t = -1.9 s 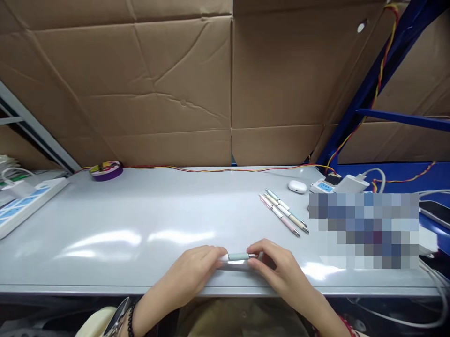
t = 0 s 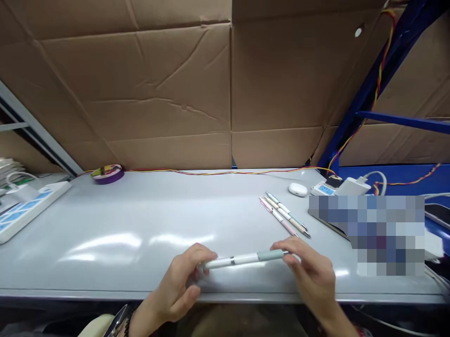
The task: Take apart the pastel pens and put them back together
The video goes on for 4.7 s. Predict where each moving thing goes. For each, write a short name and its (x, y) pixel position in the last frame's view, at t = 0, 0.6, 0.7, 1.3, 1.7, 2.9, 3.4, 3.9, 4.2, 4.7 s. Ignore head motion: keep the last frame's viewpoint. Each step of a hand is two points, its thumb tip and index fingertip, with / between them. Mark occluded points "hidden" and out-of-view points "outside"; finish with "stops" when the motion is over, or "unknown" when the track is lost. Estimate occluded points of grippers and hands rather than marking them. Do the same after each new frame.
green and white pen: (245, 259) (288, 214) (284, 214) (234, 231) (231, 234) (223, 237) stops
pink and white pen: (278, 217) (278, 217) (278, 217) (235, 238) (232, 241) (225, 258) (221, 273) (218, 268) stops
yellow and white pen: (287, 216) (287, 216) (287, 216) (240, 227) (236, 229) (237, 223) stops
blue and white pen: (285, 208) (285, 208) (285, 208) (240, 221) (234, 223) (233, 217) stops
left hand: (199, 290)/(219, 264) (220, 274)/(226, 276) (221, 274)/(226, 277) (223, 274)/(224, 279) (217, 267)/(224, 266) (220, 266)/(225, 256) (229, 271)/(221, 281) (229, 268)/(224, 275) stops
right hand: (286, 251)/(276, 249) (309, 223)/(308, 217) (302, 223)/(299, 218) (257, 245)/(247, 228) (254, 243)/(251, 223) (250, 254)/(251, 256) (246, 260)/(257, 281) (244, 260)/(253, 275) (244, 263)/(244, 271) (247, 266)/(243, 264)

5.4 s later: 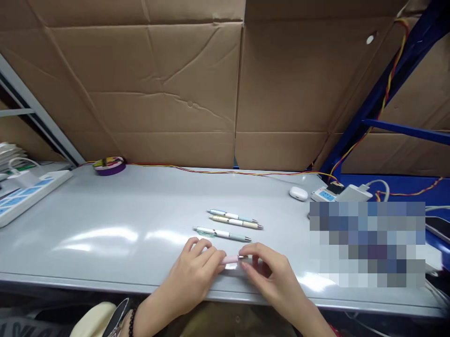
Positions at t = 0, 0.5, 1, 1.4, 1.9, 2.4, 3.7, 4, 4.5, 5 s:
green and white pen: (222, 234) (222, 234) (222, 234) (222, 234) (222, 234) (222, 234) (249, 240) (284, 241) (296, 244) (221, 274)
pink and white pen: (216, 260) (215, 261) (215, 263) (215, 261) (215, 260) (215, 261) (211, 265) (211, 260) (219, 239) (219, 232)
silver cone pen tip: hidden (245, 255) (246, 257) (267, 238) (267, 234) (265, 239) stops
left hand: (219, 260)/(224, 266) (214, 263)/(234, 255) (213, 267)/(238, 262) (208, 265)/(235, 259) (222, 265)/(230, 258) (219, 264)/(231, 259) (222, 264)/(229, 266) (221, 272)/(223, 277) (226, 275)/(234, 267) (233, 287)/(232, 265)
right hand: (243, 265)/(238, 258) (249, 258)/(243, 257) (252, 262)/(247, 262) (268, 243)/(265, 242) (267, 243)/(262, 229) (268, 241)/(263, 227) (279, 252)/(276, 246) (315, 258)/(317, 255) (350, 282)/(331, 276) (260, 271)/(250, 269)

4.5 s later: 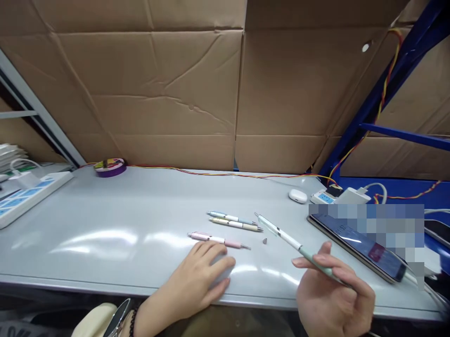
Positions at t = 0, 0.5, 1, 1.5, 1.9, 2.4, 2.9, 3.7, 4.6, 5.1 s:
green and white pen: (295, 245) (221, 276) (217, 263) (218, 269) (218, 269) (215, 265) (215, 267) (215, 266) (218, 264) (214, 247)
silver cone pen tip: hidden hidden hidden hidden hidden hidden (249, 265) (248, 261) (277, 240) (276, 239)
left hand: (226, 277)/(234, 269) (233, 289)/(232, 267) (220, 263)/(228, 259) (228, 274)/(219, 275) (226, 272)/(217, 276) (224, 268)/(223, 269) (214, 268)/(239, 266) (210, 267)/(238, 261) (221, 265)/(228, 259) (202, 250)/(221, 241)
right hand: (348, 283)/(330, 278) (260, 273)/(250, 271) (247, 266)/(242, 265) (244, 277)/(244, 273) (244, 274)/(243, 267) (251, 265)/(246, 270) (252, 266)/(247, 266) (255, 262)/(248, 262) (277, 242)/(273, 227) (276, 242)/(270, 228)

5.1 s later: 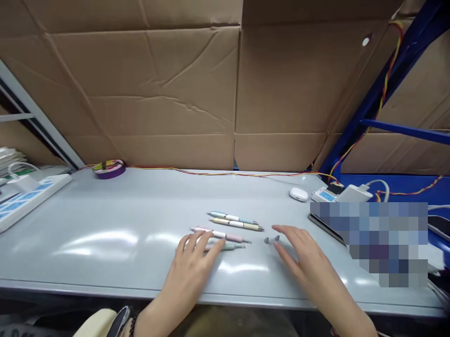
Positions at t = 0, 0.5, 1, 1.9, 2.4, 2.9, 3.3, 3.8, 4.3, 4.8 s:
green and white pen: (214, 247) (208, 239) (207, 238) (210, 234) stops
yellow and white pen: (237, 224) (234, 224) (235, 222) (216, 266) (213, 265) (215, 265) (214, 263) (210, 265) (209, 250) (208, 252)
silver cone pen tip: hidden hidden hidden hidden hidden hidden (245, 265) (266, 263) (274, 247) (274, 247)
left hand: (203, 251)/(222, 241) (215, 248)/(223, 248) (216, 248)/(225, 247) (226, 267)/(231, 270) (234, 271)/(226, 273) (236, 271)/(231, 271) (227, 264)/(237, 262) (221, 261)/(229, 267) (216, 252)/(230, 247) (227, 265)/(231, 269)
right hand: (276, 241)/(271, 227) (263, 231)/(257, 232) (264, 228)/(256, 225) (242, 270)/(250, 279) (243, 271)/(251, 288) (243, 273)/(246, 277) (253, 270)/(243, 264) (265, 261)/(267, 277) (267, 246)/(284, 264) (261, 228)/(260, 219)

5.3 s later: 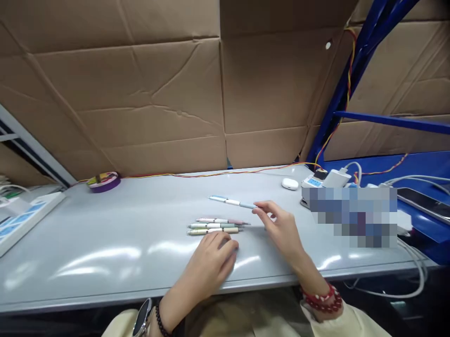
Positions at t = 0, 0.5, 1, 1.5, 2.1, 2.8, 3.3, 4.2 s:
blue and white pen: (234, 202) (219, 255) (218, 252) (216, 259) (217, 258) (216, 259) (216, 258) (216, 254)
silver cone pen tip: hidden hidden hidden hidden hidden hidden (245, 254) (273, 242)
left hand: (233, 252)/(238, 252) (238, 258)/(240, 254) (234, 252)/(238, 251) (237, 256)/(234, 262) (236, 254)/(237, 256) (237, 256)/(236, 259) (235, 255)/(239, 253) (229, 250)/(239, 247)
right hand: (257, 208)/(253, 208) (245, 248)/(253, 269) (244, 249)/(251, 267) (244, 250)/(253, 269) (243, 253)/(242, 254) (245, 251)/(252, 267) (247, 249)/(249, 261) (273, 235)/(277, 254)

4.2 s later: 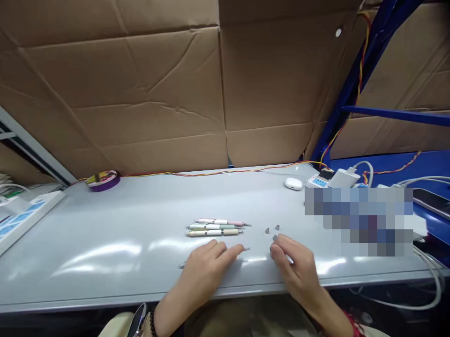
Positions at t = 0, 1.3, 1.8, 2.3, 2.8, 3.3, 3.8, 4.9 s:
blue and white pen: (214, 257) (213, 245) (213, 245) (213, 245) (214, 245) (213, 246) (213, 246) (216, 254)
silver cone pen tip: (267, 230) (267, 230) (267, 230) (267, 229) (266, 228) (259, 233) (250, 232) (249, 240)
silver cone pen tip: (274, 244) (279, 234) stops
left hand: (228, 254)/(239, 251) (264, 327)/(261, 333) unknown

